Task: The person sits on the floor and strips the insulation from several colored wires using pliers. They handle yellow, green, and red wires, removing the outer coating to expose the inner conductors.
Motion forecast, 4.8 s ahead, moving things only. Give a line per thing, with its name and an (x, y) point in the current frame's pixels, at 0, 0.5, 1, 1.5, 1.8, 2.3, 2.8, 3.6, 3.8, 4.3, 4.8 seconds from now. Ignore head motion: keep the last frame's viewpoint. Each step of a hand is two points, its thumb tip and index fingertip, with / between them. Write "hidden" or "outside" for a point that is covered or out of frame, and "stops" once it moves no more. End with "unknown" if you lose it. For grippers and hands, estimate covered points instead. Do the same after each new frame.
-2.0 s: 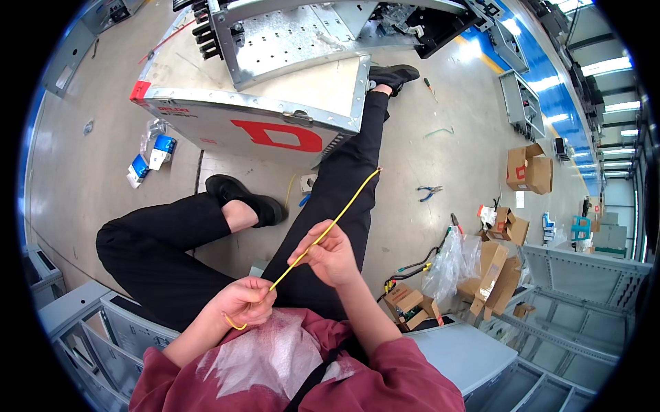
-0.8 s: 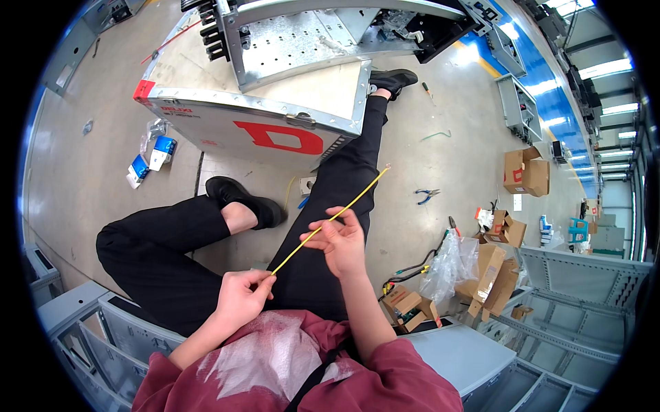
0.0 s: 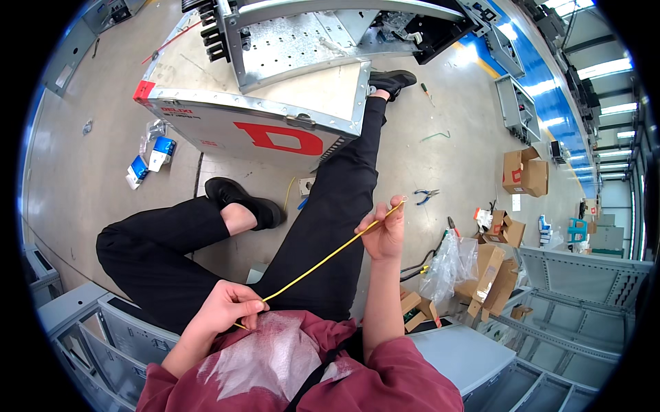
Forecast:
long yellow wire: (315, 268) (315, 266) (312, 233) (317, 236) (333, 237) (356, 235) (349, 231) (335, 207) (342, 206) (312, 92) (300, 102)
left hand: (261, 305)/(264, 309) (260, 305)/(265, 309) (272, 287)/(277, 291) (277, 282)/(284, 291) (281, 285)/(285, 295) (290, 269)/(291, 282) (279, 260)/(281, 276) (262, 252)/(264, 262) (259, 239)/(265, 247) (240, 117)/(253, 121) (209, 139)/(231, 140)
right hand: (396, 213)/(394, 202) (402, 211)/(400, 202) (321, 228)/(317, 220) (306, 252)/(308, 237) (341, 236)/(339, 218) (410, 207)/(410, 191) (413, 202)/(415, 188) (344, 198)/(339, 184) (357, 194)/(350, 184) (366, 88)/(355, 103) (371, 163)/(364, 166)

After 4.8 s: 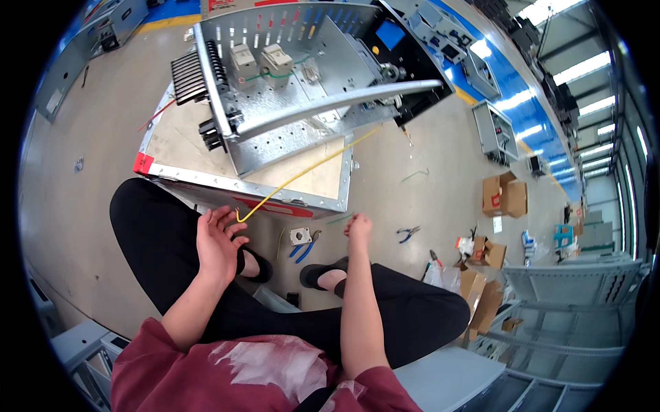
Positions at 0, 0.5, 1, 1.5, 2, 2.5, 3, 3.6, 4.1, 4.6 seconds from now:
long green wire: (274, 75) (274, 75) (274, 75) (288, 84) (312, 53) (303, 35) (385, 139) (345, 242) (351, 258) (325, 272)
gray current transformer block: (276, 62) (276, 62) (276, 62) (281, 58) (308, 46) (302, 19) (432, 220) (378, 263) (384, 275) (363, 296)
left hand: (212, 211)/(232, 209) (275, 251)/(279, 263) (287, 271)/(291, 275) (298, 259)/(308, 264) (306, 268)/(315, 272) (302, 266)/(308, 270) (325, 262)/(341, 242) (358, 250)/(366, 247) (361, 284)/(366, 274) (336, 307)/(344, 293)
right hand: (356, 214)/(350, 217) (286, 249)/(285, 252) (462, 165)/(444, 165) (286, 73)/(304, 68) (325, 49)/(328, 46) (321, 29)/(316, 13) (461, 245)/(441, 177) (409, 250)/(376, 241) (415, 255)/(377, 251) (376, 291)/(356, 283)

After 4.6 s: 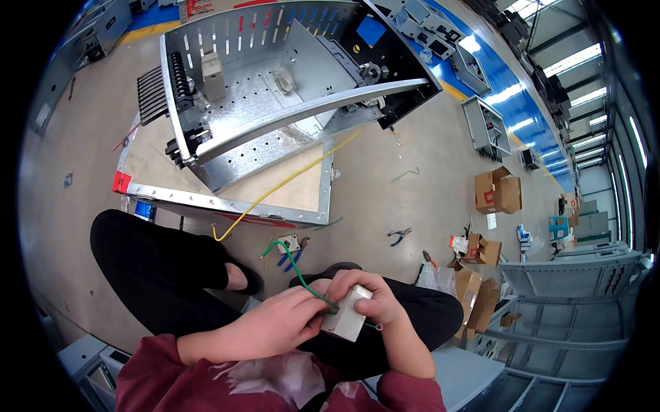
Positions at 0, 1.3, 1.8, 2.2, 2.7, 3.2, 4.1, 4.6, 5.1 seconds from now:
long green wire: (307, 287) (289, 255) (295, 265) (305, 271) (306, 288) (315, 285) (312, 279) (318, 316) (297, 322)
gray current transformer block: (346, 313) (303, 286) (305, 295) (309, 301) (315, 315) (318, 306) (315, 305) (326, 278) (347, 273)
left hand: (319, 323)/(327, 310) (317, 312)/(296, 263) (317, 320)/(299, 271) (314, 318)/(303, 282) (299, 310)/(305, 307) (302, 301)/(301, 302) (276, 275)/(270, 298) (283, 284)/(287, 301) (280, 288)/(271, 302)
right hand: (359, 308)/(339, 299) (313, 276)/(300, 271) (310, 286)/(300, 281) (315, 297)/(306, 290) (325, 310)/(311, 308) (330, 297)/(316, 299) (329, 298)/(314, 297) (348, 273)/(333, 255) (363, 262)/(329, 255)

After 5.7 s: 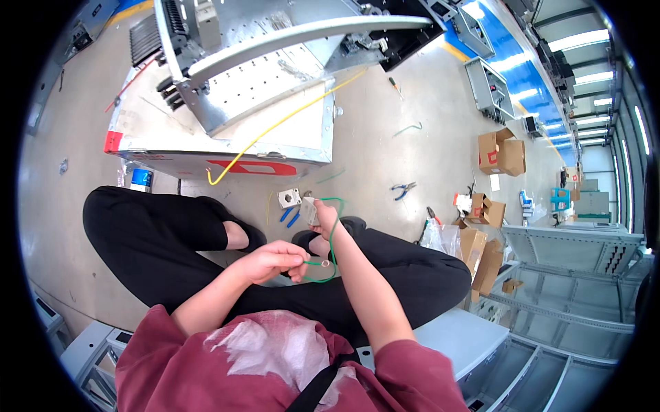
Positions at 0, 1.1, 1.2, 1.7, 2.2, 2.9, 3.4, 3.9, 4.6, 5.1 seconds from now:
long green wire: (333, 257) (349, 295) (351, 312) (368, 253) (374, 233) (413, 243) (396, 207) (353, 195) (365, 196) (369, 192)
gray current transformer block: (310, 210) (326, 201) stops
left hand: (300, 260)/(304, 271) (285, 272)/(286, 299) (288, 274)/(302, 295) (341, 290)/(332, 291) (344, 251)/(325, 256) (342, 265)/(324, 260) (331, 230)/(316, 239) (338, 211)/(341, 225) (336, 215)/(336, 228) (332, 215)/(327, 230)
right hand: (318, 201)/(312, 209) (408, 223)/(376, 224) (419, 241)/(389, 242) (446, 204)/(419, 196) (407, 216)/(393, 214) (500, 208)/(484, 205) (466, 177)/(452, 179) (358, 185)/(349, 188) (386, 180)/(375, 178) (377, 185)/(370, 183)

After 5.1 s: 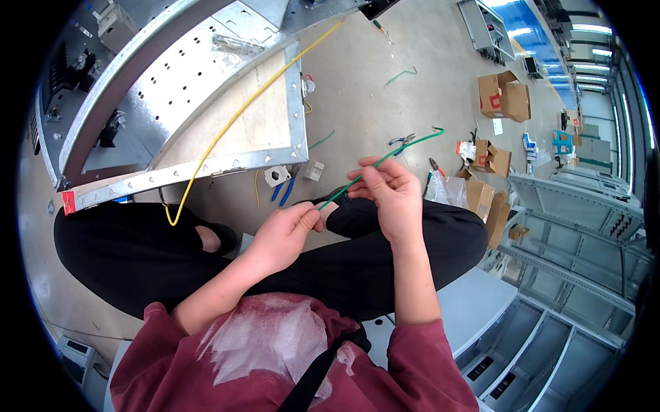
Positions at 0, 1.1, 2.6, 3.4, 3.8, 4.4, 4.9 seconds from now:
long green wire: (359, 177) (374, 159) (374, 164) (345, 172) (347, 178) (357, 195) (360, 182)
left hand: (319, 213)/(317, 227) (312, 211)/(311, 222) (314, 220)/(318, 234) (314, 218)/(318, 233) (312, 218)/(314, 236) (318, 231)/(317, 250) (327, 206)/(330, 223)
right hand: (367, 168)/(359, 165) (357, 168)/(350, 162) (386, 155)/(374, 149) (340, 182)/(331, 173) (332, 190)/(332, 173) (399, 165)/(395, 151) (377, 173)/(365, 168)

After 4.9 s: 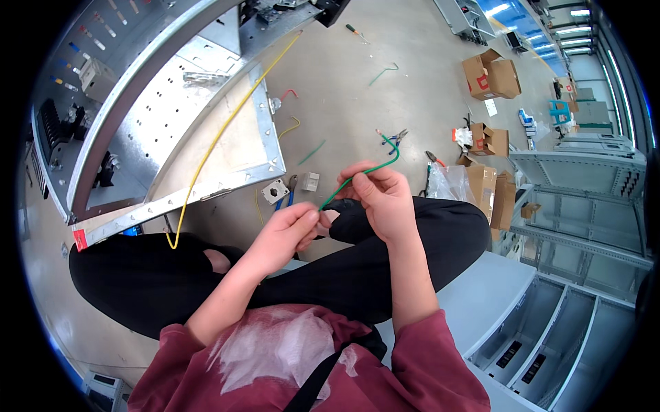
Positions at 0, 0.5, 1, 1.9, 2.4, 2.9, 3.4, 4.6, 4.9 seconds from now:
long green wire: (343, 185) (347, 191) (346, 187) (350, 177) (358, 175) (367, 166) (366, 175) (338, 182) (337, 181)
left hand: (316, 214)/(323, 230) (324, 219)/(331, 235) (316, 218)/(323, 224) (302, 222)/(307, 227) (301, 222)/(301, 226) (305, 228)/(307, 240) (302, 232)/(308, 242) (306, 219)/(304, 225) (305, 218)/(301, 221)
right hand: (357, 174)/(346, 171) (359, 178)/(352, 179) (359, 171)/(352, 169) (350, 172)/(348, 162) (372, 159)/(363, 157) (357, 166)/(345, 173) (384, 153)/(375, 148) (326, 187)/(321, 180) (327, 183)/(323, 175)

